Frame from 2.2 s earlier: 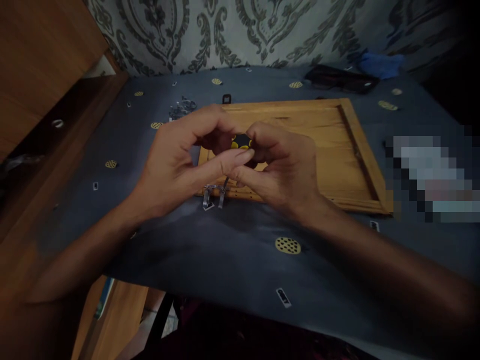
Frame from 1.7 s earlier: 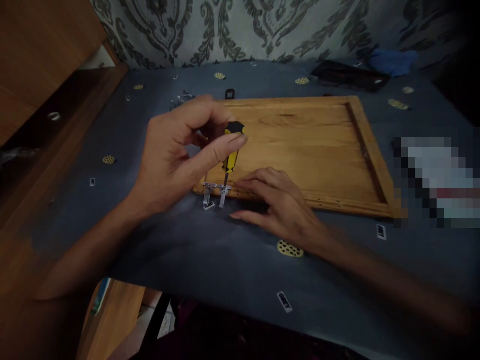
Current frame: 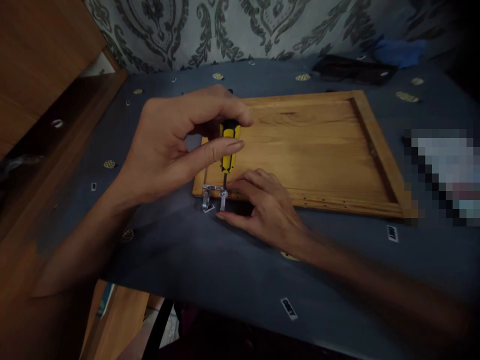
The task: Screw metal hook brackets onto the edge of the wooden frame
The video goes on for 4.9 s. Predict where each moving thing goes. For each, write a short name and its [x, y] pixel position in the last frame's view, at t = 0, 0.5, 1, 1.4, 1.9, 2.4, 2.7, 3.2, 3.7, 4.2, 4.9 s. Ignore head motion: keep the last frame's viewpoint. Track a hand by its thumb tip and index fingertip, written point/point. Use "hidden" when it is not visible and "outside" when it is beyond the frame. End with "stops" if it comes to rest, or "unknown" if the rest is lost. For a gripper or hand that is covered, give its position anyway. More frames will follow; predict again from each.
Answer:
yellow and black screwdriver: hidden hidden hidden hidden hidden hidden hidden hidden hidden [218, 146] [209, 154]
left hand: [256, 146]/[255, 136] [247, 129]/[252, 129] unknown
right hand: [215, 212]/[223, 192] [214, 212]/[223, 192] [212, 212]/[225, 192] [212, 211]/[224, 192] [212, 212]/[224, 193] [212, 212]/[223, 191] [212, 215]/[221, 191] [212, 214]/[222, 190] [251, 178]/[239, 179] [249, 181]/[240, 172] [243, 182]/[234, 181]

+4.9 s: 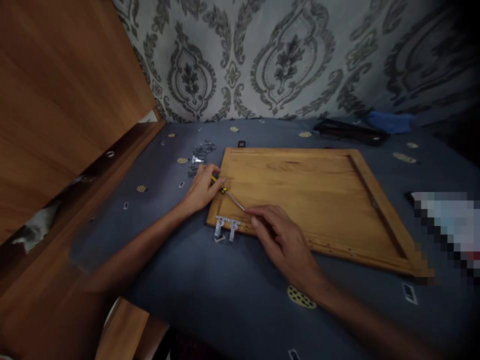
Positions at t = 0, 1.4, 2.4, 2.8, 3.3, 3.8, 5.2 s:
metal hook bracket: hidden [198, 163] [191, 160] [249, 200] [252, 233] stops
left hand: [222, 179]/[221, 177] [195, 162]/[194, 154] [192, 158]/[192, 164] [233, 192]/[229, 194] [252, 216]/[247, 214] [256, 264]/[255, 228] [249, 245]/[256, 227]
right hand: [252, 218]/[244, 216] [246, 222]/[238, 220] [246, 223]/[238, 222] [264, 217]/[256, 198] [258, 251]/[252, 249] [251, 240]/[245, 251] [251, 254]/[241, 248]

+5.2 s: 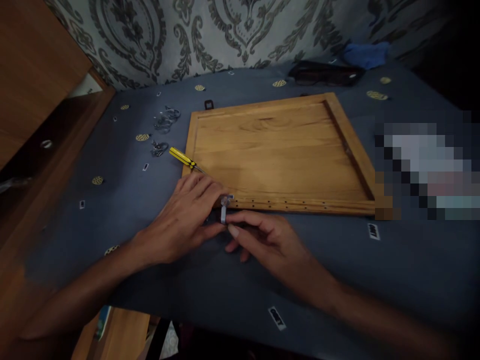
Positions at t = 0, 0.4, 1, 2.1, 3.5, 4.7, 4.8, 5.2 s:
metal hook bracket: [224, 208] [225, 206] [220, 204] [220, 205] [205, 194] [222, 212] [221, 212] [223, 208]
left hand: [225, 219]/[230, 199] [227, 221]/[231, 197] [223, 219]/[224, 197] [227, 223]/[223, 194] [213, 206]/[206, 172] [226, 223]/[222, 204] [227, 224]/[223, 204] [230, 224]/[223, 200]
right hand: [225, 230]/[216, 225] [241, 211]/[245, 223] unknown

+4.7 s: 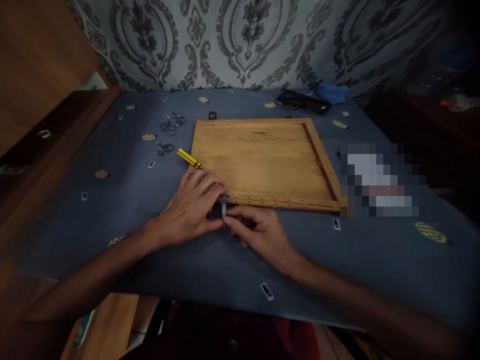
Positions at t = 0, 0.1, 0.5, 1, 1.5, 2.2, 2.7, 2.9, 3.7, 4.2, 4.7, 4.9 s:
right hand: [220, 215]/[218, 221] [218, 214]/[221, 225] [219, 209]/[228, 224] [237, 207]/[229, 209] [235, 212]/[221, 203] stops

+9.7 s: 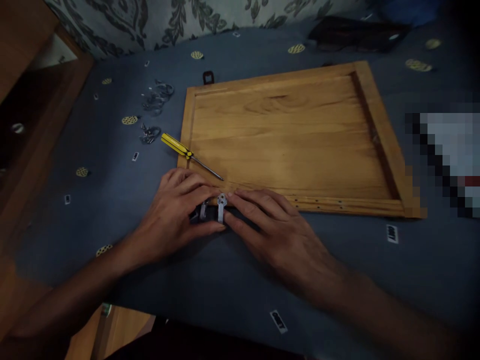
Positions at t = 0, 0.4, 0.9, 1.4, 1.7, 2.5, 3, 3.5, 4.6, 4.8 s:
left hand: [228, 222]/[224, 196] [230, 236]/[222, 192] [208, 225]/[209, 190] [210, 224]/[203, 197] [211, 223]/[203, 199] [134, 140]/[144, 139] [134, 123]/[131, 118] [148, 134]/[146, 141] [145, 128]/[153, 131] [143, 126]/[149, 126]
right hand: [234, 224]/[218, 214] [235, 222]/[220, 213] [237, 223]/[220, 213] [237, 223]/[220, 213] [237, 223]/[220, 213] [237, 223]/[221, 214] [243, 217]/[222, 214] stops

